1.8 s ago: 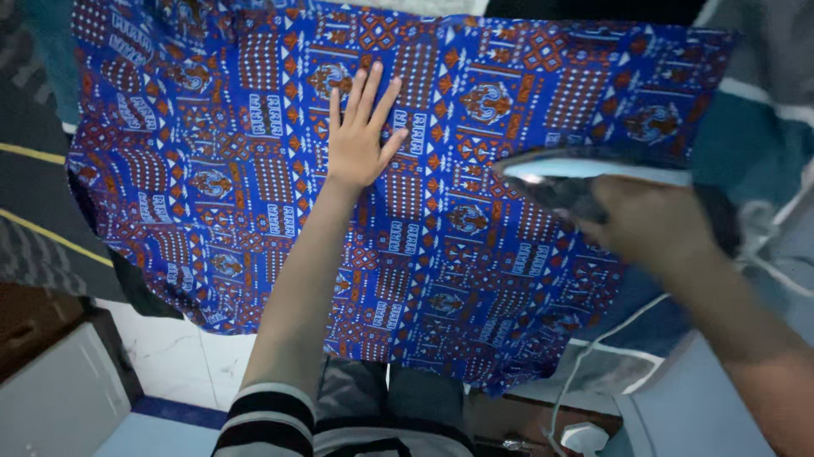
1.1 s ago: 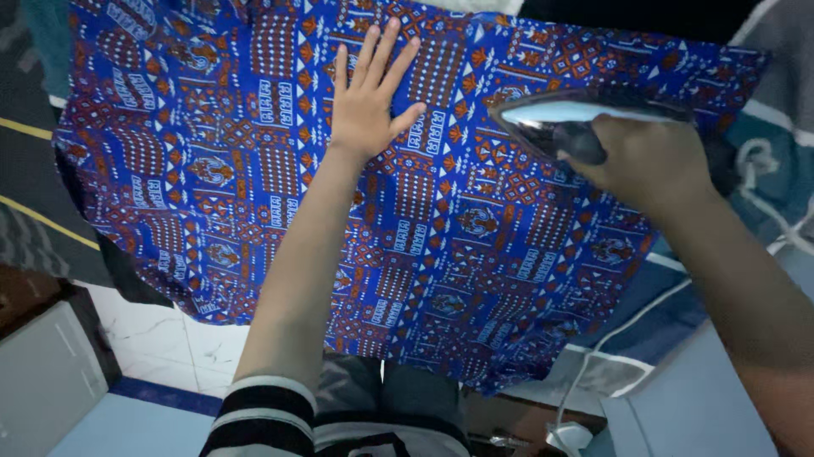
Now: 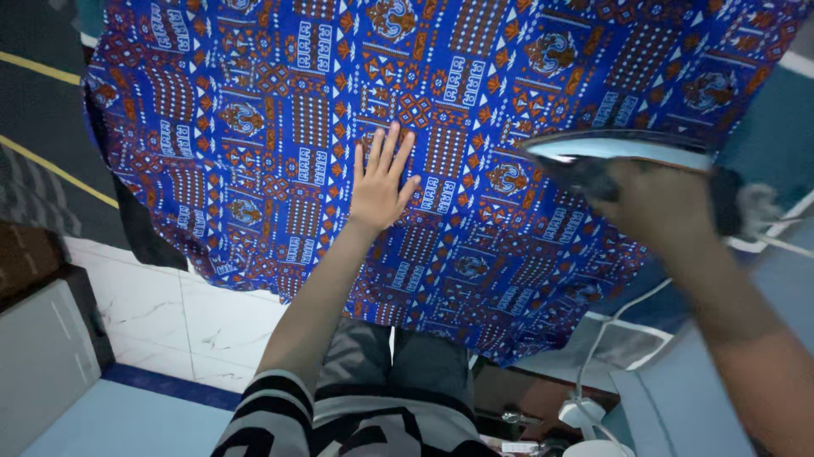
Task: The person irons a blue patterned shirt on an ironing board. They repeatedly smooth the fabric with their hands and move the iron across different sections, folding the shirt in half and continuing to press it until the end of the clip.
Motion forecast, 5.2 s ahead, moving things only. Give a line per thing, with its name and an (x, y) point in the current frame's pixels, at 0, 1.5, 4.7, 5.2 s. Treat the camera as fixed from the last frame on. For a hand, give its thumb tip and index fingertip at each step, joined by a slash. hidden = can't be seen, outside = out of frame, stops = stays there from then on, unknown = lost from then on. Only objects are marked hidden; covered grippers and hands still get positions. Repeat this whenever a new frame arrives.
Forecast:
black and silver corded iron: (623, 165) (511, 80) (213, 12) (259, 37)
left hand: (416, 178)/(407, 135) (361, 125)/(331, 69) unknown
right hand: (590, 199)/(618, 181) (478, 114)/(522, 83) (216, 43)/(228, 1) (261, 61)/(277, 31)

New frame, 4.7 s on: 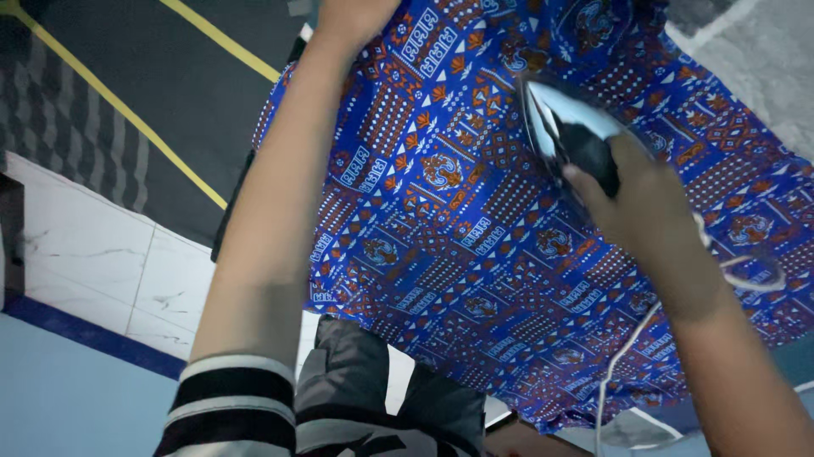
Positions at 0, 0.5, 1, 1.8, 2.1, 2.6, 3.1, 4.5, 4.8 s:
blue patterned shirt: hidden hidden (524, 194) (519, 189) (520, 190) (522, 184) (522, 182) (573, 188) (573, 188)
black and silver corded iron: (582, 146) (585, 171) (484, 65) (489, 84) (479, 76) (511, 175) (458, 133) (622, 239) (601, 180)
right hand: (573, 175)/(605, 144) (583, 197)/(611, 178) (478, 75)/(515, 55) (489, 89)/(519, 69) (478, 78)/(514, 52) (509, 191)/(534, 167) (462, 152)/(491, 119) (615, 252)/(640, 248) (595, 193)/(623, 190)

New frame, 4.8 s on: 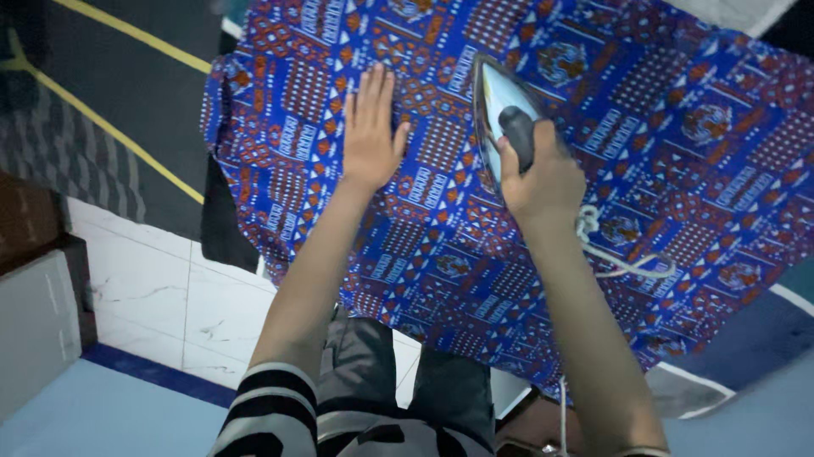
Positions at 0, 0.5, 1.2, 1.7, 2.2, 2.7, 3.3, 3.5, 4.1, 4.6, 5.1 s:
blue patterned shirt: (490, 159) (490, 159) (490, 159) (490, 159) (490, 159) (490, 159) (507, 116) (493, 120) (487, 124) (474, 124) (466, 124)
black and silver corded iron: (513, 129) (746, 234) outside outside (583, 262) (551, 228) (379, 146) (368, 151) (360, 171) (388, 189) (362, 181)
left hand: (405, 122)/(383, 72) (444, 115)/(430, 62) (535, 42)/outside (498, 205)/(501, 158) (431, 240)/(428, 204) (346, 216)/(291, 206) (341, 254)/(344, 245) (322, 248)/(327, 243) (326, 251)/(338, 245) (316, 255)/(317, 251) (297, 225)/(300, 234)
right hand: (509, 144)/(538, 135) (751, 239)/(776, 243) outside outside (563, 280)/(580, 254) (551, 254)/(577, 228) (375, 164)/(394, 140) (367, 169)/(389, 142) (353, 190)/(371, 157) (390, 210)/(415, 191) (357, 204)/(382, 185)

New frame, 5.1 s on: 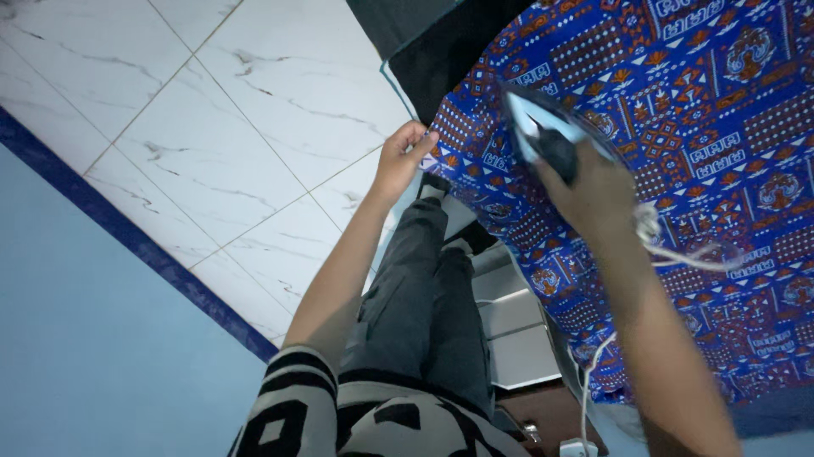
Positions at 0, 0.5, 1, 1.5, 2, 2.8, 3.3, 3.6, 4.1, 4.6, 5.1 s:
blue patterned shirt: (719, 152) (714, 148) (720, 144) (714, 138) (673, 141) (700, 97) stops
black and silver corded iron: (557, 142) (543, 154) (606, 173) (603, 124) (687, 290) (702, 360) (766, 401) outside outside outside outside
left hand: (435, 138)/(430, 149) (423, 125)/(415, 133) (434, 120)/(425, 121) (444, 94)/(426, 98) (434, 95)/(414, 81) (611, 236)/(639, 207) (661, 261)/(697, 235) (703, 266)/(747, 243) (730, 277)/(777, 259) (725, 267)/(770, 250) (651, 146)/(688, 109)
right hand: (539, 163)/(573, 157) (527, 170)/(559, 165) (601, 191)/(627, 187) (604, 137)/(634, 120) (692, 301)/(707, 297) (719, 375)/(729, 376) (790, 421)/(781, 424) outside outside outside (743, 300)/(765, 324)

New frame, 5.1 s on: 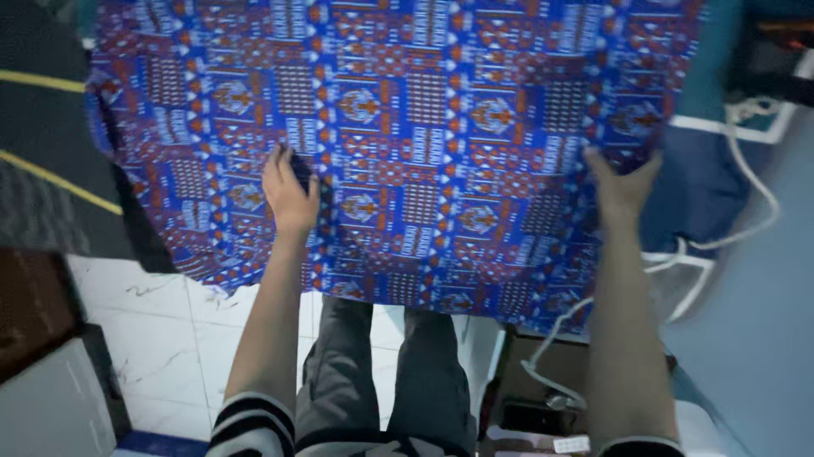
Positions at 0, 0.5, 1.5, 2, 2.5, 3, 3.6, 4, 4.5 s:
blue patterned shirt: (388, 83) (423, 109) (449, 67) (426, 70) (406, 83) (421, 111) (420, 119) (417, 122) (416, 127)
left hand: (314, 176)/(286, 148) (187, 105)/(117, 91) unknown
right hand: (592, 156)/(657, 147) (637, 144)/(658, 132) (649, 162)/(654, 163) (579, 217)/(563, 224) (578, 184)/(595, 169) (553, 235)/(598, 246) (327, 161)/(336, 118) stops

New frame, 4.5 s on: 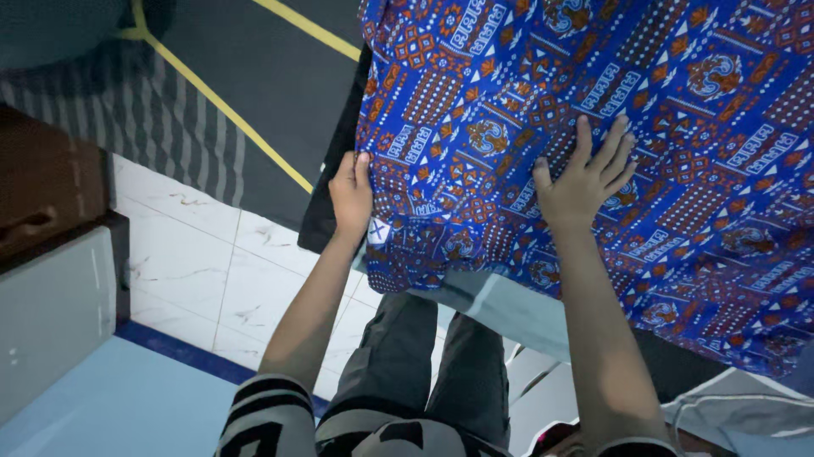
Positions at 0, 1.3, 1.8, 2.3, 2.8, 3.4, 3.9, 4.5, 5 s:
blue patterned shirt: (604, 146) (558, 122) (601, 151) (646, 165) (632, 176) (641, 176) (631, 170) (632, 170) (650, 183)
left hand: (364, 154)/(366, 158) (351, 208)/(348, 210) (375, 226)/(355, 207) (555, 276)/(565, 264) (611, 308)/(629, 295) (611, 310)/(627, 305) (611, 307)/(627, 306) (609, 314)/(617, 314) (675, 334)/(663, 308)
right hand: (541, 156)/(586, 120) (434, 271)/(427, 249) (548, 285)/(551, 277) (755, 345)/(772, 343) (751, 333)/(765, 334) (743, 347)/(757, 343) (727, 321)/(750, 319) (719, 367)/(707, 356) (753, 335)/(767, 321)

